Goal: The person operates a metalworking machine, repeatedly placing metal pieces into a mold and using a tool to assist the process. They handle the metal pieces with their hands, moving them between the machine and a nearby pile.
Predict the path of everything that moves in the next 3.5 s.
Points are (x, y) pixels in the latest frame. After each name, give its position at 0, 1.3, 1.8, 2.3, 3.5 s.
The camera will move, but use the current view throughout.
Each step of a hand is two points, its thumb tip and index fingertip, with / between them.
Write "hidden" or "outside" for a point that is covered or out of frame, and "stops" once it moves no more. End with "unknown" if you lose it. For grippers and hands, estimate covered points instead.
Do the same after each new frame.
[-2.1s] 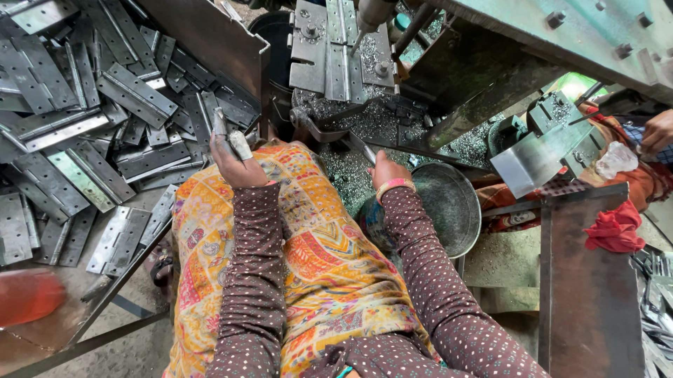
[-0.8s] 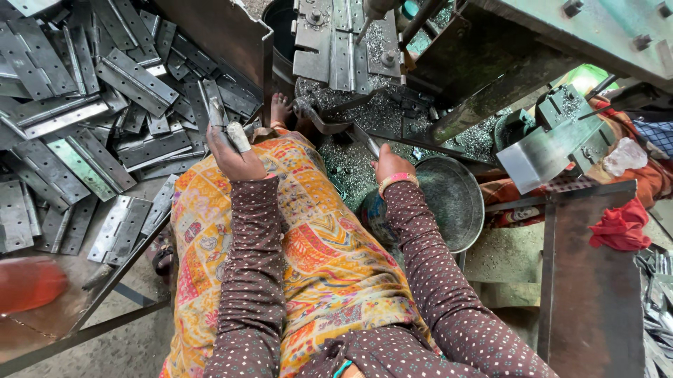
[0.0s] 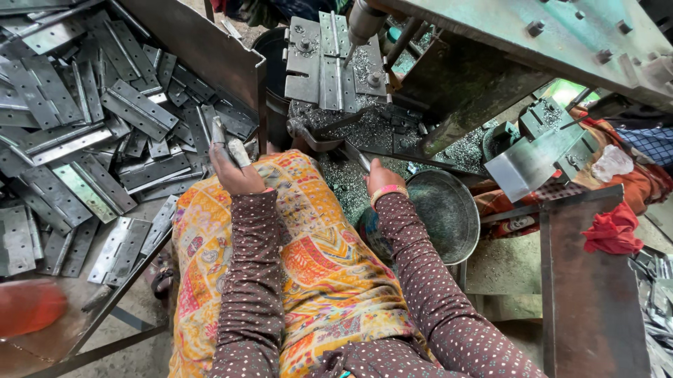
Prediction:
steel hinge with holes: (336, 73) (344, 59) (345, 66) (343, 60) (344, 55)
left hand: (236, 145)/(221, 138) (343, 101)/(329, 96) (338, 101)/(330, 98) (343, 98)/(326, 101) (337, 90)/(327, 90)

